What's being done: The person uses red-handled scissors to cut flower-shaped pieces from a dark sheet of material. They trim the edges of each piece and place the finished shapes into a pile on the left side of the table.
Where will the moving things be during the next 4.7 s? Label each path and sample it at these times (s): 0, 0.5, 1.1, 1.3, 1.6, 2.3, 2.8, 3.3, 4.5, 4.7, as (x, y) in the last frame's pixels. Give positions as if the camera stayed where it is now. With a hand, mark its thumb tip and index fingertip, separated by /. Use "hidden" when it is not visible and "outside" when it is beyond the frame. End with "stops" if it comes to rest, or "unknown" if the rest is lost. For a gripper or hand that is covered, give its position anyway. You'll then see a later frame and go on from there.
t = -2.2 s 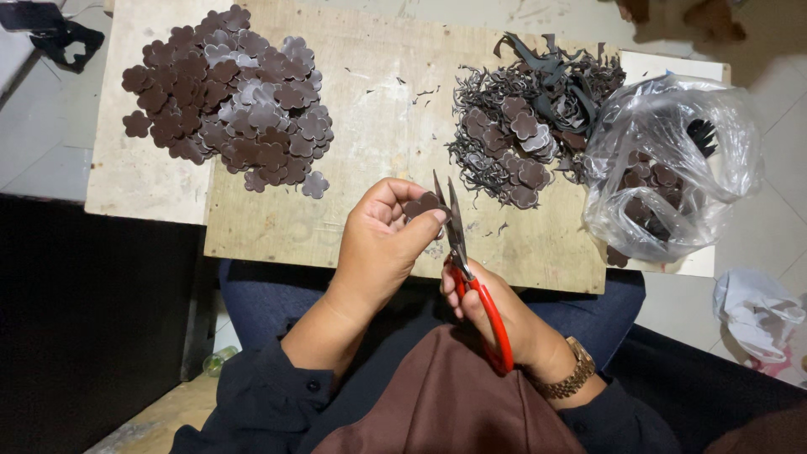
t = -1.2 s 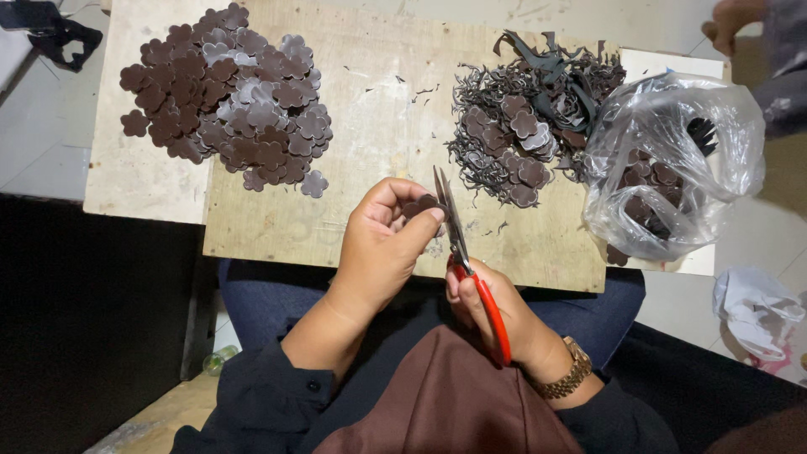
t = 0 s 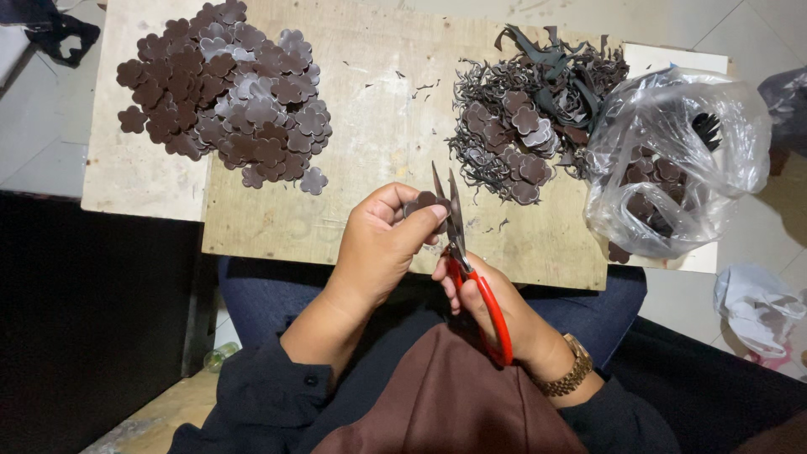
left hand: (437, 211)/(433, 210) (441, 209)/(438, 210) (437, 206)/(434, 206) (433, 205)/(434, 203) (432, 205)/(434, 205) (431, 206)/(423, 199) (438, 214)/(425, 209) (435, 213)/(426, 207) (432, 209)/(424, 196) (434, 210)/(427, 196)
right hand: (466, 281)/(435, 278) (466, 281)/(438, 279) (465, 277)/(452, 290) stops

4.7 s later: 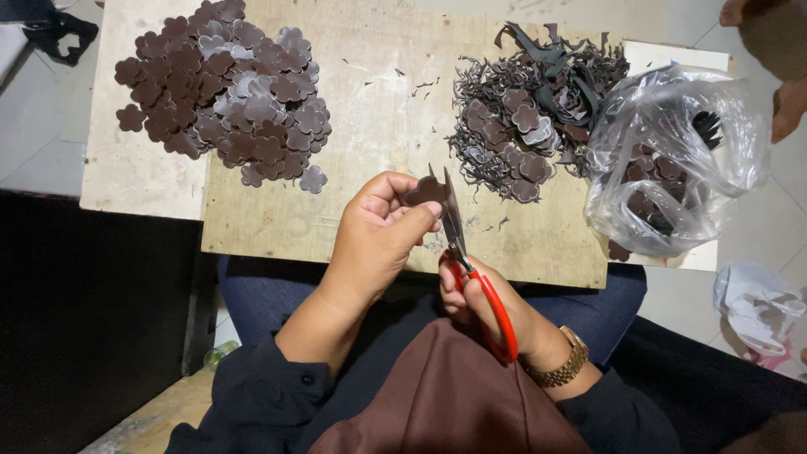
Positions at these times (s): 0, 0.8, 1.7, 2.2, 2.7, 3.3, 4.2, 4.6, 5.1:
red-handled scissors: (467, 264) (462, 267) (463, 270) (465, 268) (467, 263) (466, 263) (469, 261) (469, 260) (480, 252)
brown flower-shaped piece: (426, 193) (425, 204) (434, 207) (440, 216) (445, 217) (447, 225) (455, 225) (454, 223) (429, 216)
left hand: (434, 209)/(426, 195) (432, 217)/(419, 198) (436, 219)/(422, 200) (443, 227)/(440, 219) (446, 224)/(445, 221) (443, 218)/(440, 211) (447, 222)/(440, 214) (447, 219)/(441, 212) (435, 216)/(435, 200)
right hand: (471, 282)/(448, 290) (473, 294)/(445, 295) (473, 300)/(443, 295) (481, 297)/(429, 272) (482, 290)/(440, 288) (477, 291)/(437, 284) (476, 284)/(444, 285) (471, 278)/(452, 285) (487, 267)/(451, 273)

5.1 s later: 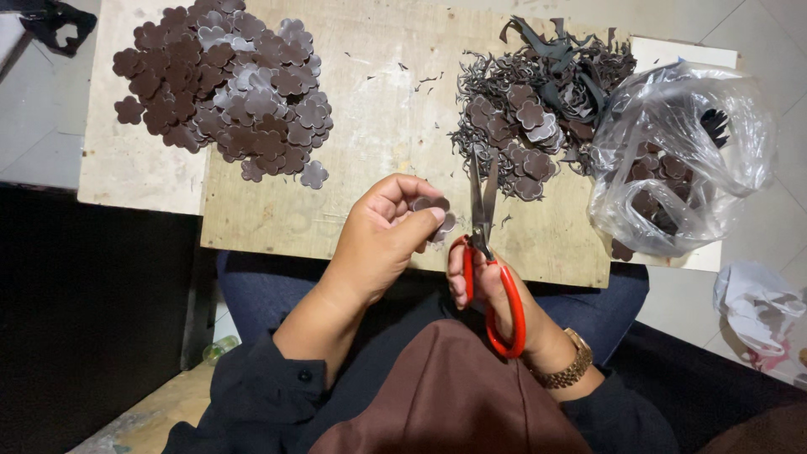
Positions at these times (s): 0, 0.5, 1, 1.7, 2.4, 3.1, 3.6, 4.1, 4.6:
red-handled scissors: (484, 251) (470, 257) (463, 262) stops
left hand: (439, 214)/(439, 198) (438, 210)/(438, 194) (437, 210)/(429, 191) (438, 212)/(426, 192) (434, 210)/(423, 178) (435, 214)/(420, 186) (438, 214)/(424, 190) (441, 213)/(431, 195) (440, 210)/(432, 198)
right hand: (491, 266)/(453, 272) (480, 276)/(440, 276) (472, 281)/(438, 281) (470, 275)/(452, 293) (471, 291)/(437, 283) (473, 282)/(448, 294) stops

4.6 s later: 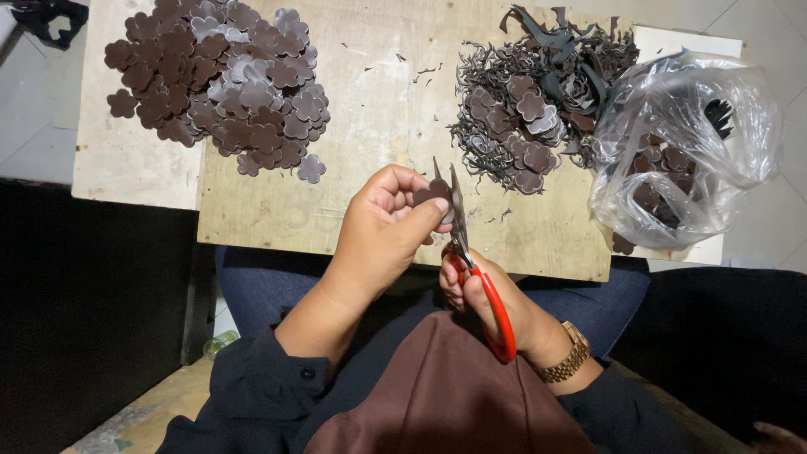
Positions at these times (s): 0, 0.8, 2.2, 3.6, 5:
brown flower-shaped piece: (434, 197) (451, 215) (448, 217) (417, 204) (419, 200)
left hand: (439, 204)/(430, 192) (450, 217)/(448, 214) (443, 206)/(446, 207) (429, 197)/(431, 200) (435, 208)/(428, 197)
right hand: (475, 283)/(449, 285) (485, 283)/(435, 264) (481, 280)/(448, 287) stops

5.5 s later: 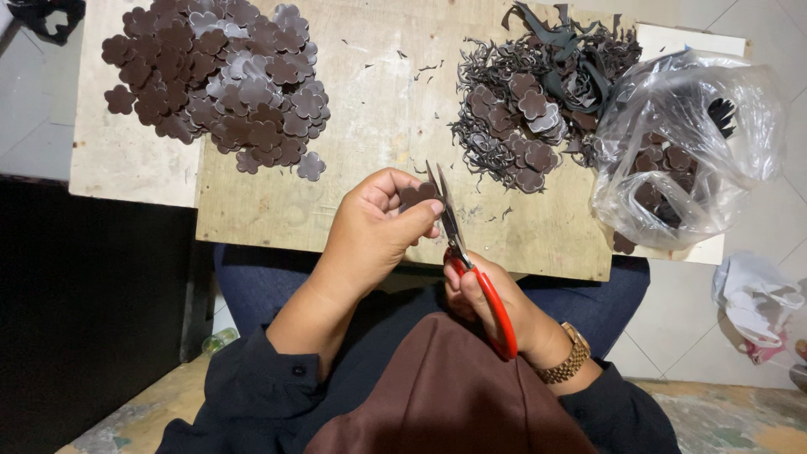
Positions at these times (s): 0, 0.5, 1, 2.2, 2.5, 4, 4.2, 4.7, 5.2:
brown flower-shaped piece: (420, 198) (418, 192) (417, 195) (426, 188) stops
left hand: (435, 207)/(428, 195) (427, 202)/(419, 185) (426, 205)/(411, 179) (431, 203)/(429, 210) (434, 208)/(431, 213) outside/(646, 445) outside outside outside

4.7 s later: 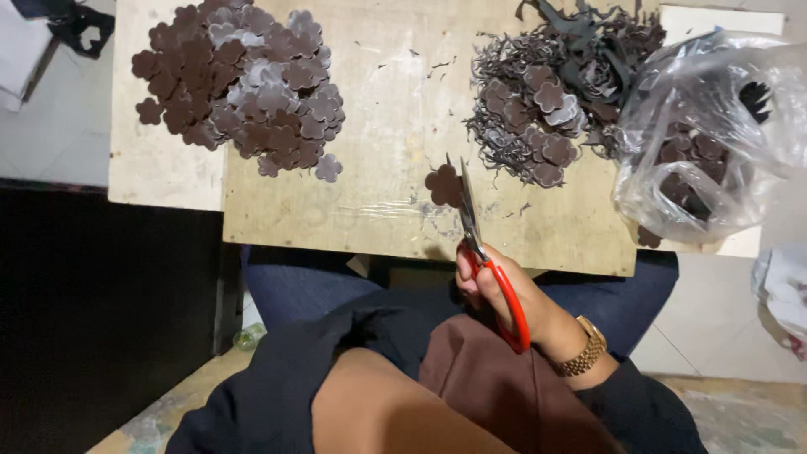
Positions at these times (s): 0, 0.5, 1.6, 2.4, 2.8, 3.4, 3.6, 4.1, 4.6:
red-handled scissors: (478, 251) (474, 250) (479, 249) (514, 232) (568, 221) (537, 248) (535, 250) stops
brown flower-shaped piece: (444, 185) (442, 186) (447, 184) (509, 142) (554, 112) (508, 151) (506, 159) (504, 168) (502, 171)
left hand: outside outside outside (617, 274)/(610, 167) (523, 188)/(498, 136) (513, 164)/(514, 164) (507, 170)/(513, 172) (508, 185)/(507, 183) (507, 187)/(507, 186)
right hand: (483, 272)/(464, 280) (479, 272)/(463, 279) (483, 271)/(464, 279) (517, 251)/(484, 255) (581, 255)/(519, 249) (552, 286)/(495, 269) (553, 289)/(488, 263) (549, 307)/(485, 255) (566, 301)/(487, 263)

